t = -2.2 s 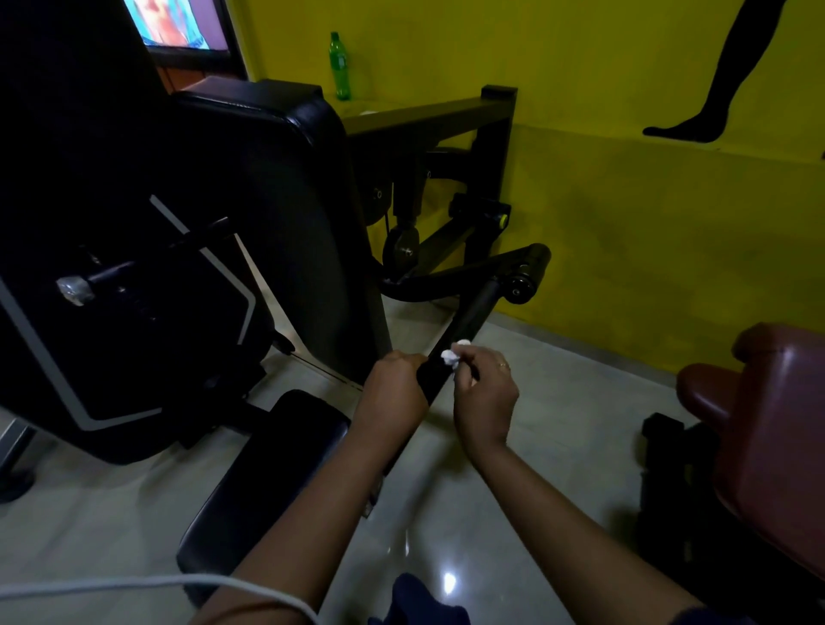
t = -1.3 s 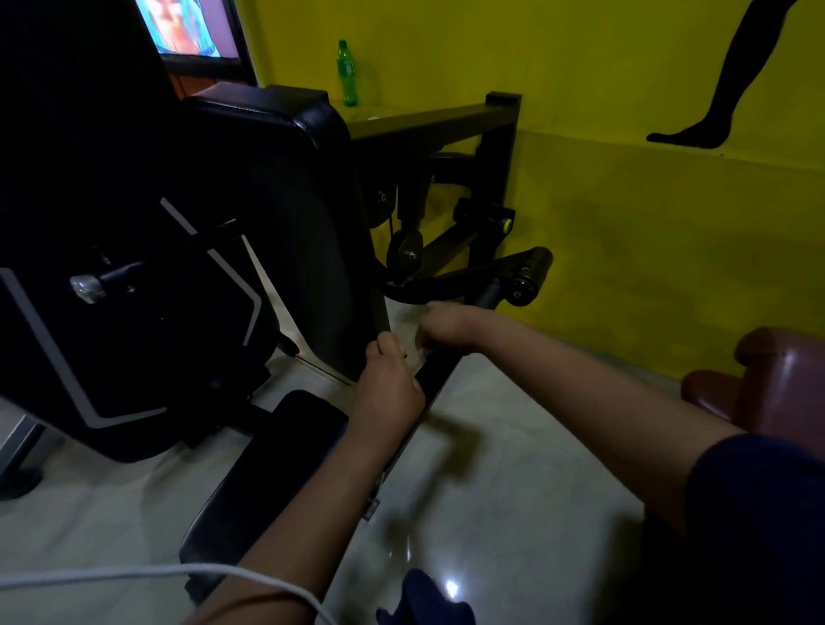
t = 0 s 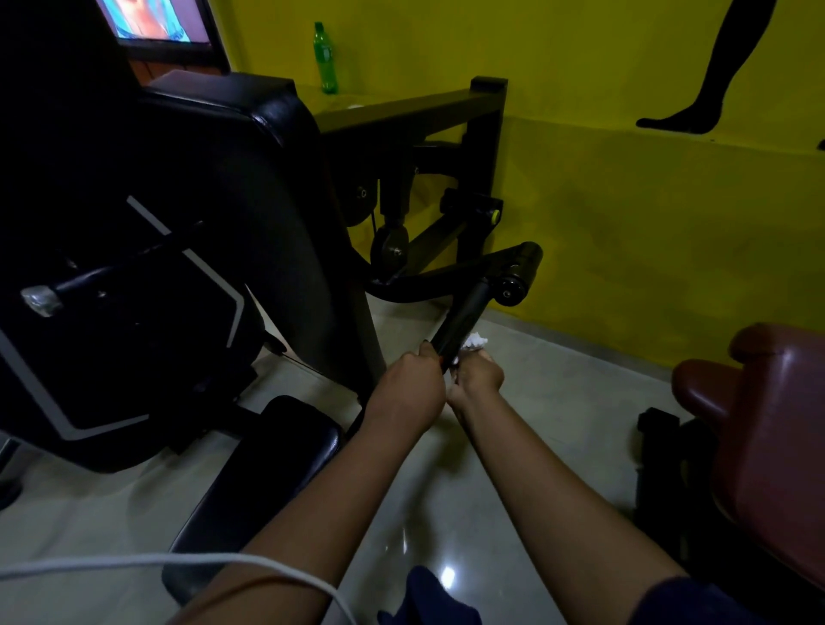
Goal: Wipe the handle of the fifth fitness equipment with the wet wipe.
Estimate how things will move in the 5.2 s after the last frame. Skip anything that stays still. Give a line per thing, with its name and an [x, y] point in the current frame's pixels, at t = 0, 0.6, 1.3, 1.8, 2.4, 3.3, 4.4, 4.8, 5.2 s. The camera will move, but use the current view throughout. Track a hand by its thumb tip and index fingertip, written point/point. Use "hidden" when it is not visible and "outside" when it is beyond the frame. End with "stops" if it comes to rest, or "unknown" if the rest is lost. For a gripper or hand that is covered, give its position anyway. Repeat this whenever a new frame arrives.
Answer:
crumpled white wet wipe: [472, 344] [453, 368] [462, 314] [434, 337] [433, 340] [479, 328] [466, 345] [470, 323] [460, 316]
left hand: [433, 357]/[427, 350] [441, 352]/[430, 343] [440, 351]/[428, 352] [440, 351]/[428, 347] [439, 350]/[427, 349] [450, 353]/[435, 313] [449, 351]/[433, 317] [449, 349]/[433, 318] [451, 345]/[437, 327]
right hand: [465, 338]/[452, 337] [431, 372]/[419, 363] [471, 326]/[460, 313] [441, 330]/[429, 329] [456, 324]/[437, 328] [483, 333]/[473, 328] [471, 341]/[469, 330] [479, 332]/[477, 313] [475, 330]/[461, 314]

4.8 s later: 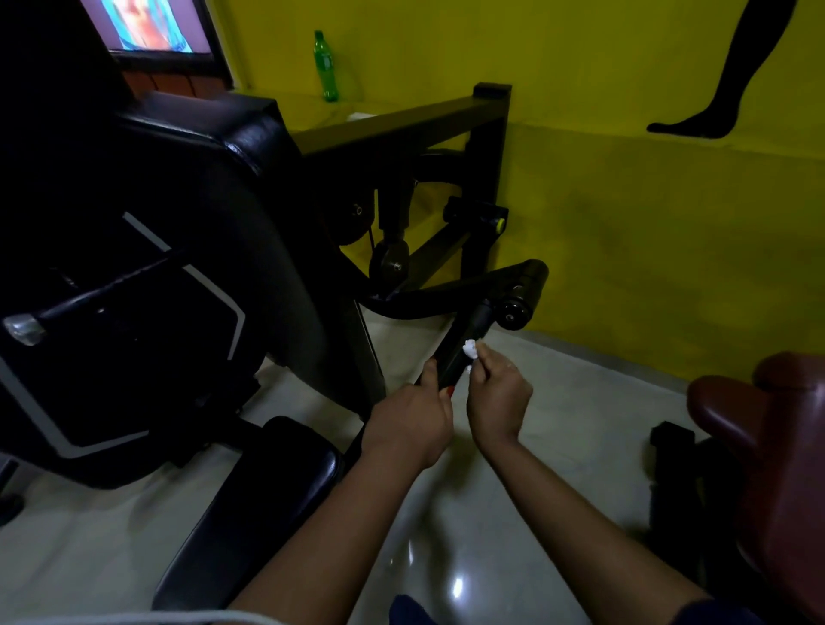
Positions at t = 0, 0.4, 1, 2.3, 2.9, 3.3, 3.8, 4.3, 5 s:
crumpled white wet wipe: [470, 349] [459, 345] [462, 326] [468, 331] [488, 333] [461, 324] [479, 316] [465, 311] [471, 320]
left hand: [447, 382]/[431, 347] [449, 378]/[435, 356] [452, 376]/[436, 364] [456, 371]/[440, 336] stops
right hand: [480, 359]/[478, 338] [475, 361]/[460, 342] [471, 328]/[466, 321] [484, 336]/[470, 317] [488, 338]/[490, 333] [474, 344]/[465, 330] [482, 321]/[481, 317] [476, 306]/[478, 314] [486, 323]/[483, 323]

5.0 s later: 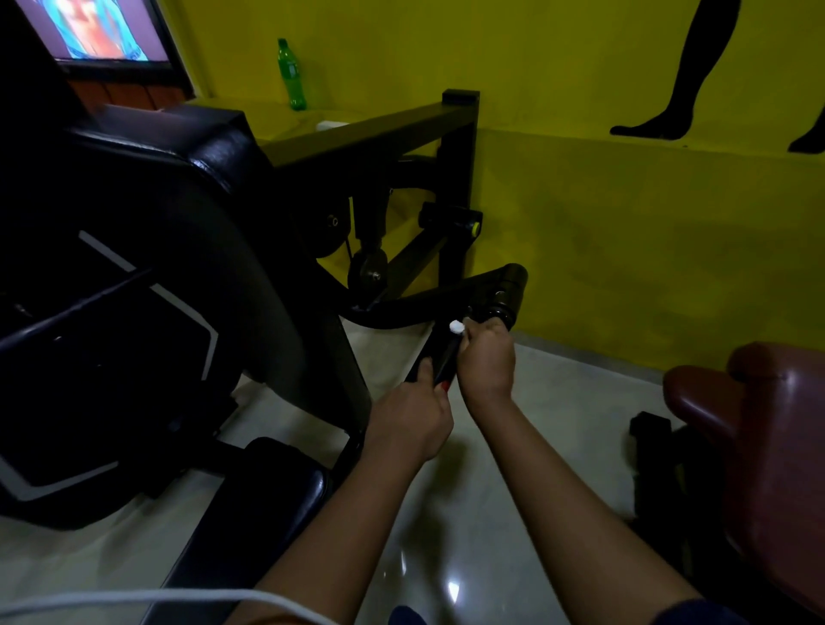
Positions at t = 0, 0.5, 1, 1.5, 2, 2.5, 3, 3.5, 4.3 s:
crumpled white wet wipe: [456, 327] [479, 337] [455, 344] [468, 329] [480, 317] [484, 311] [486, 315] [508, 321] [478, 323]
left hand: [442, 378]/[426, 345] [440, 376]/[425, 344] [444, 375]/[434, 335] [447, 376]/[437, 336] [450, 373]/[436, 331] stops
right hand: [472, 330]/[468, 330] [466, 341]/[455, 343] [455, 354]/[450, 345] [476, 335]/[472, 325] [494, 316]/[494, 302] [498, 324]/[494, 305] [491, 318]/[491, 315] [510, 325]/[508, 316] [489, 331]/[485, 323]

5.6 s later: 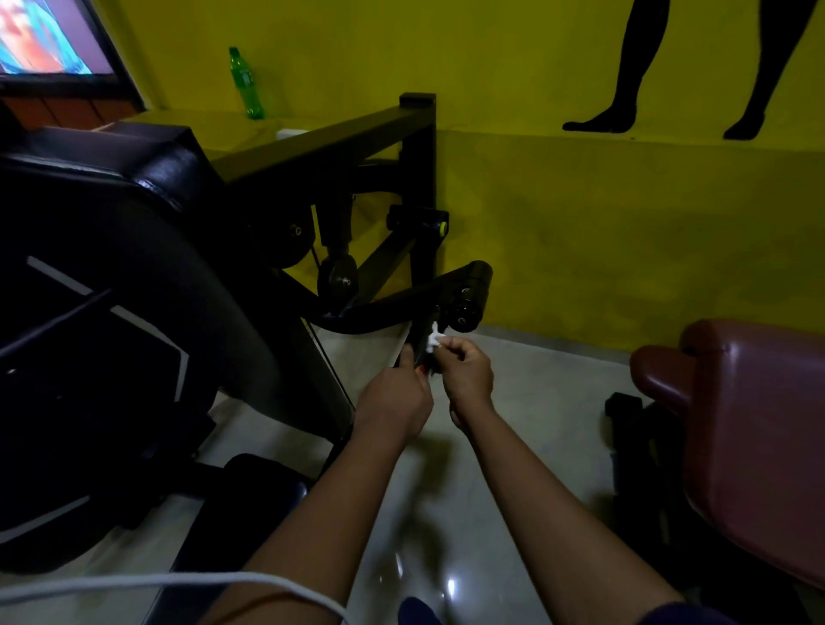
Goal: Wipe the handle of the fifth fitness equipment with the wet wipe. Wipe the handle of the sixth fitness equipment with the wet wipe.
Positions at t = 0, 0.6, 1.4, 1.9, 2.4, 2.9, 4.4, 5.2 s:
crumpled white wet wipe: [434, 339] [377, 404] outside outside outside hidden outside outside
left hand: [419, 363]/[407, 336] [370, 393]/[385, 409] outside outside outside outside outside outside
right hand: [429, 348]/[429, 347] [385, 402]/[388, 410] outside outside outside outside outside outside

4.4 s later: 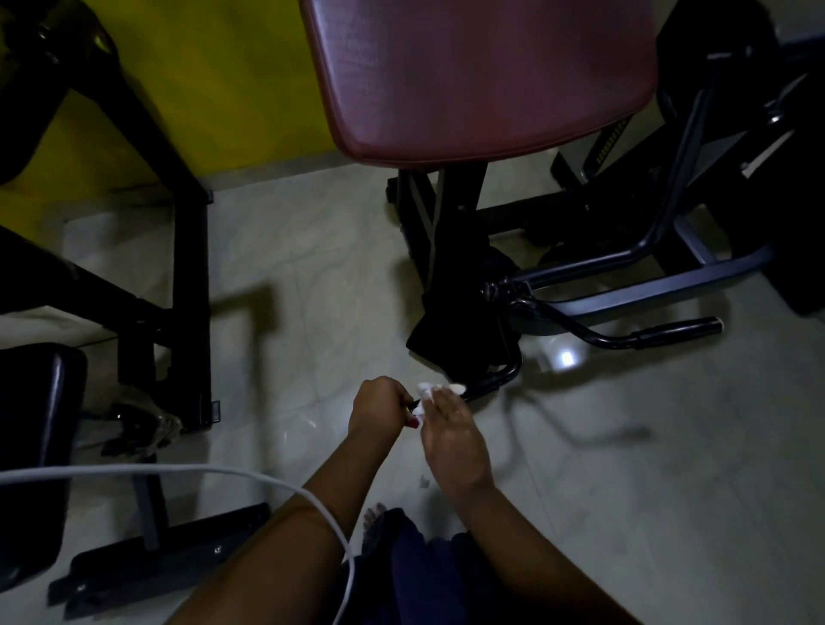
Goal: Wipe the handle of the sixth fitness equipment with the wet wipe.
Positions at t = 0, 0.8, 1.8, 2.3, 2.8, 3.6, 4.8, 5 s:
crumpled white wet wipe: [438, 392] [434, 426] [451, 415] [427, 402] [456, 382] [451, 384] [471, 410] [470, 375]
right hand: [431, 420]/[427, 402] [434, 421]/[434, 414] [444, 421]/[447, 413] [443, 418]/[432, 396] [471, 397]/[457, 379] [467, 407]/[453, 382] [433, 425]/[447, 392] [448, 425]/[448, 378]

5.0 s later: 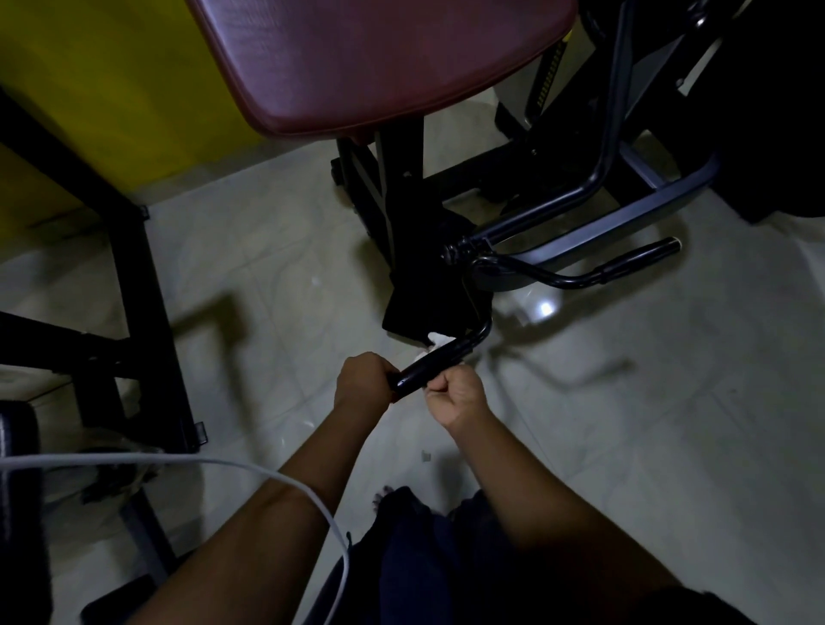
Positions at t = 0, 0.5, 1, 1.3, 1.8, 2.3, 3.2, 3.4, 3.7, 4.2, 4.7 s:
crumpled white wet wipe: [441, 341] [453, 366] [463, 346] [439, 349] [419, 361] [458, 332] [481, 333] [472, 348] [487, 328] [473, 327] [478, 330]
left hand: [390, 398]/[399, 383] [393, 397]/[393, 378] [399, 392]/[402, 368] [411, 397]/[408, 370] [413, 400]/[394, 376] [433, 384]/[423, 364] [430, 366]/[422, 327] [430, 363]/[427, 325] [454, 363]/[441, 347] [456, 361]/[441, 342] [458, 358]/[442, 343]
right hand: [428, 396]/[420, 349] [449, 370]/[452, 369] [466, 359]/[471, 344] [462, 379]/[447, 346] [441, 369]/[421, 350] [462, 353]/[455, 325] [480, 337]/[484, 336] [470, 345]/[462, 346] [485, 330]/[470, 328] [477, 330]/[464, 329] [493, 354]/[473, 332]

